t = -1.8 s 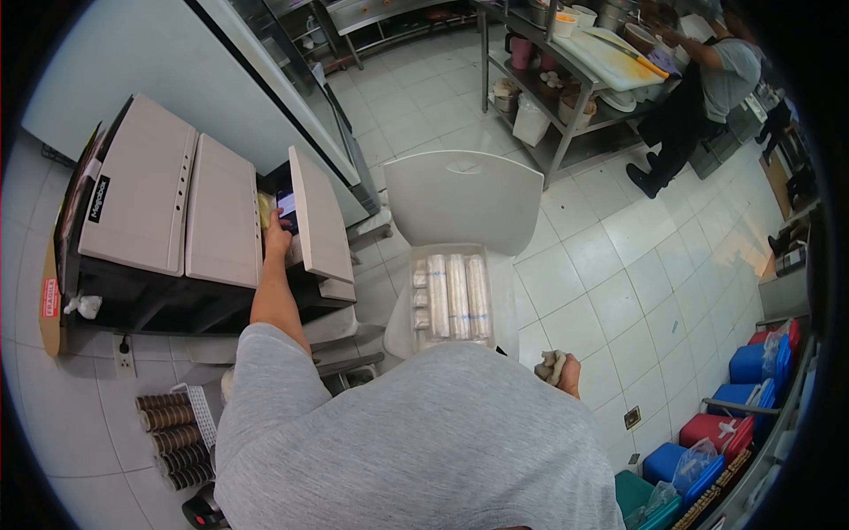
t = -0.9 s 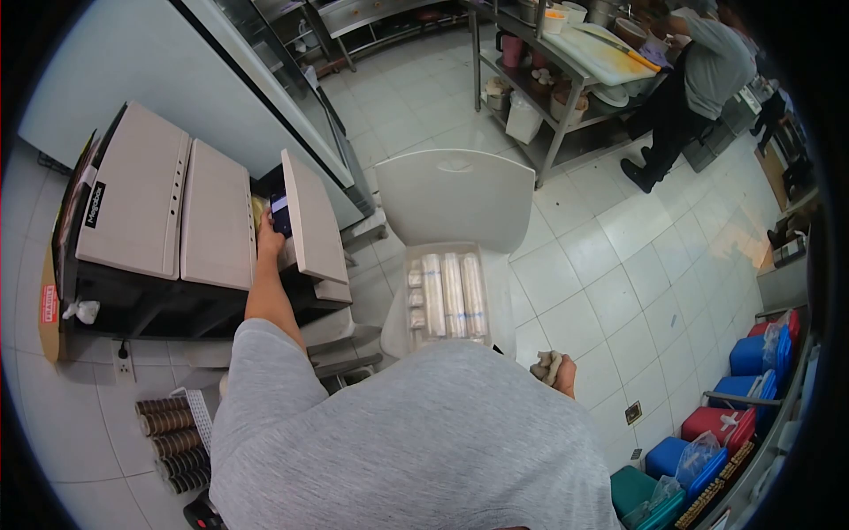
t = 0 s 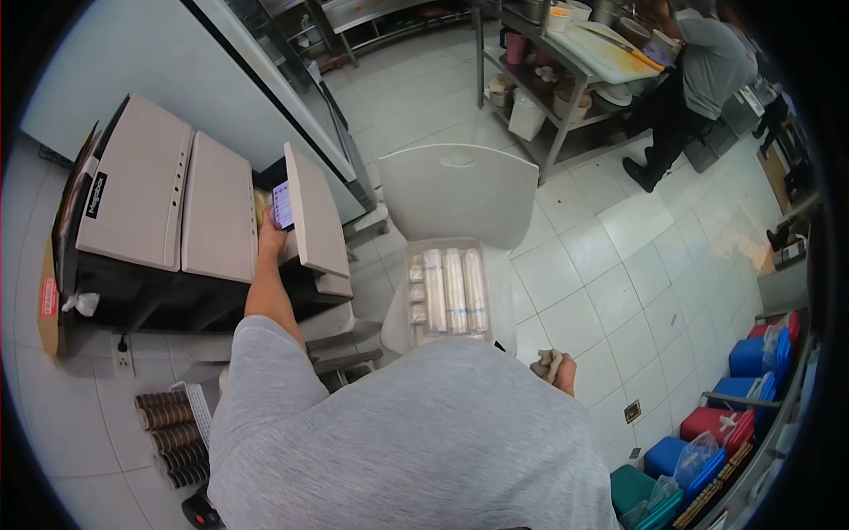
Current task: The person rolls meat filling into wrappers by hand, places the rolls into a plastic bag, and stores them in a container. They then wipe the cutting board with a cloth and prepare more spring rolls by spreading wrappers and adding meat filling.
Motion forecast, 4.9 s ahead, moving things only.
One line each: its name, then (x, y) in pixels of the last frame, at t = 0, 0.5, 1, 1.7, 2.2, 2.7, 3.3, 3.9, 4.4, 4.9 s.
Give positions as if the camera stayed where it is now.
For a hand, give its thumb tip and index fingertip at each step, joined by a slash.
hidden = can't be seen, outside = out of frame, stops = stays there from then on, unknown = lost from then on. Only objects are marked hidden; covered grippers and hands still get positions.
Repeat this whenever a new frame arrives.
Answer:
smartphone: (283, 204) (282, 205) (281, 189) (275, 191) (277, 194) (277, 195) (280, 195) (284, 180) (277, 191) (277, 191)
left hand: (276, 231)/(271, 203) (279, 234)/(273, 205) (282, 203)/(276, 175) (275, 210)/(264, 192) (275, 220)/(268, 199) (276, 224)/(272, 195) (286, 204)/(269, 193) (282, 188)/(269, 184) (276, 174)/(267, 172) (300, 192)/(304, 174)
right hand: (559, 354)/(545, 355) (558, 354)/(544, 355) (556, 356)/(543, 360) (544, 342)/(541, 351) (551, 347)/(537, 351) (556, 343)/(540, 348) (553, 355)/(536, 357) (541, 354)/(531, 358) (548, 343)/(535, 348) (550, 343)/(535, 344)

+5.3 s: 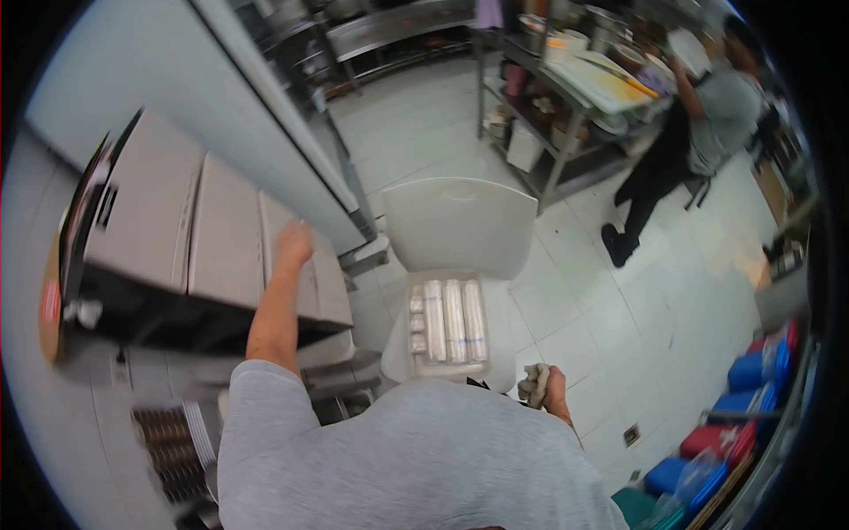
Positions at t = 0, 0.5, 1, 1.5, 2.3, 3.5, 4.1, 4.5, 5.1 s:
beige plastic drawer: (292, 261) (222, 327) stops
beige wiping cloth: (533, 386) (438, 400) (382, 477) (348, 528) (205, 449) stops
round spring roll wrapper: hidden hidden hidden hidden (257, 431) (217, 466) outside outside outside
left hand: (308, 241)/(309, 227) (428, 414)/(420, 405) (400, 525)/(356, 519) outside outside (292, 479)/(267, 470) outside outside outside
right hand: (548, 367)/(534, 370) (447, 413)/(427, 403) (367, 509)/(355, 499) outside (250, 406)/(249, 406) (179, 448)/(189, 447) (275, 510)/(278, 502) (283, 491)/(281, 490) (304, 498)/(289, 503)

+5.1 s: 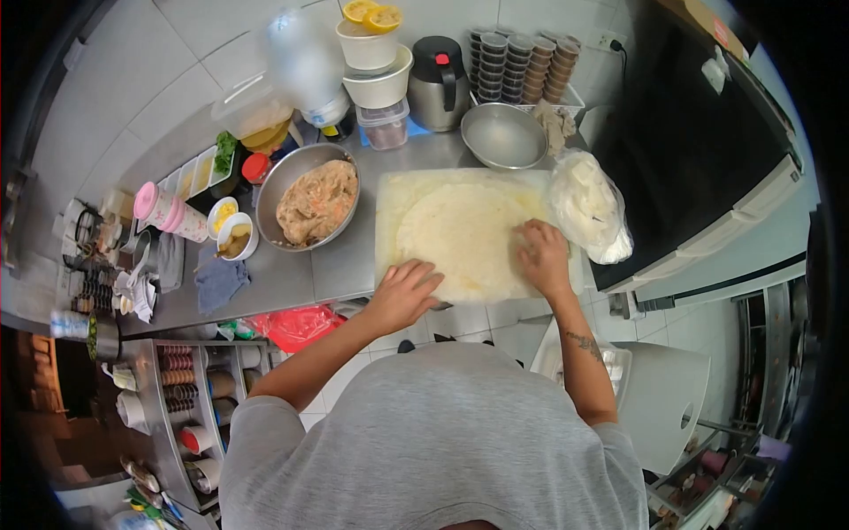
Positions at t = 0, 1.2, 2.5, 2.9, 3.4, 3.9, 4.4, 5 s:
left hand: (435, 303)/(440, 277) (504, 155)/(511, 149) (499, 157)/(505, 156) (522, 224)/(531, 222) (438, 189)/(442, 186) (413, 219)/(419, 212) (458, 192)/(463, 185) (417, 253)/(425, 240)
right hand: (525, 245)/(523, 225) (505, 226)/(506, 204) (521, 252)/(524, 233) (519, 258)/(523, 239) stops

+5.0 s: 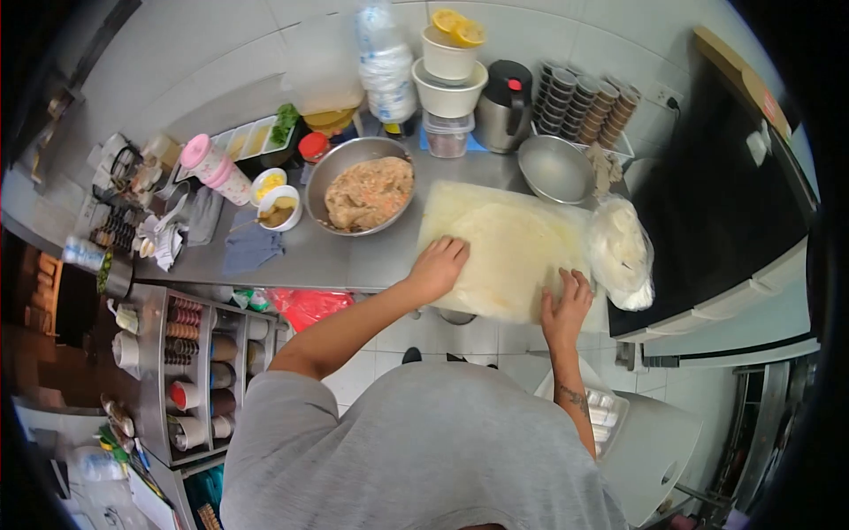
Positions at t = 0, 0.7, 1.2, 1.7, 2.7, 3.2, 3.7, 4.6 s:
portion of meat filling: hidden (375, 210) (381, 222) (370, 201) (511, 273) (515, 269) (507, 262) (505, 260)
left hand: (456, 262)/(466, 251) (389, 199)/(379, 198) (394, 215)/(390, 216) (379, 196)/(382, 195) (503, 274)/(511, 266) (502, 278)/(511, 254) (487, 261)/(495, 252) (491, 255)/(493, 253)
right hand: (547, 290)/(561, 270) (391, 212)/(388, 213) (392, 213)/(385, 213) (392, 212)/(399, 208) (518, 280)/(519, 261) (522, 271)/(525, 257) (520, 274)/(517, 256) (522, 266)/(522, 250)

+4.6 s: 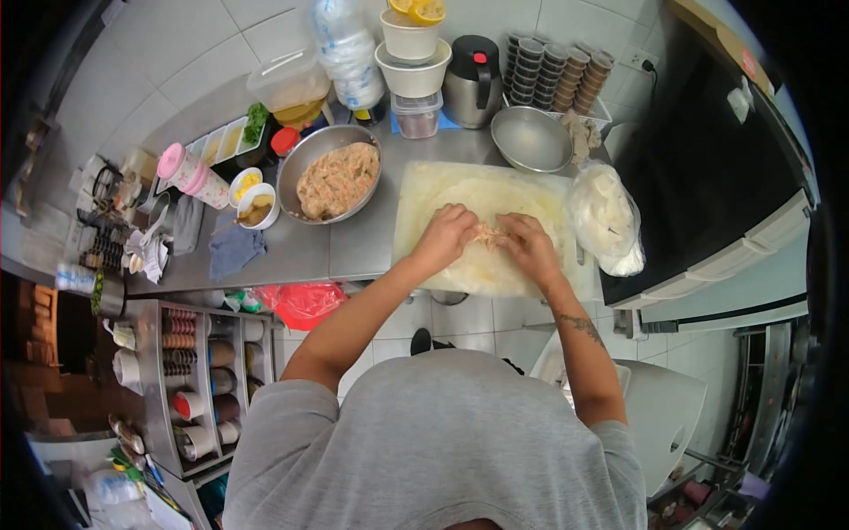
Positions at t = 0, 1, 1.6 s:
portion of meat filling: (486, 235) (470, 234) (502, 237)
left hand: (470, 230)/(472, 228) (456, 245)/(462, 225) (482, 242)/(486, 233)
right hand: (504, 239)/(502, 222) (474, 246)/(471, 226) (511, 254)/(509, 231)

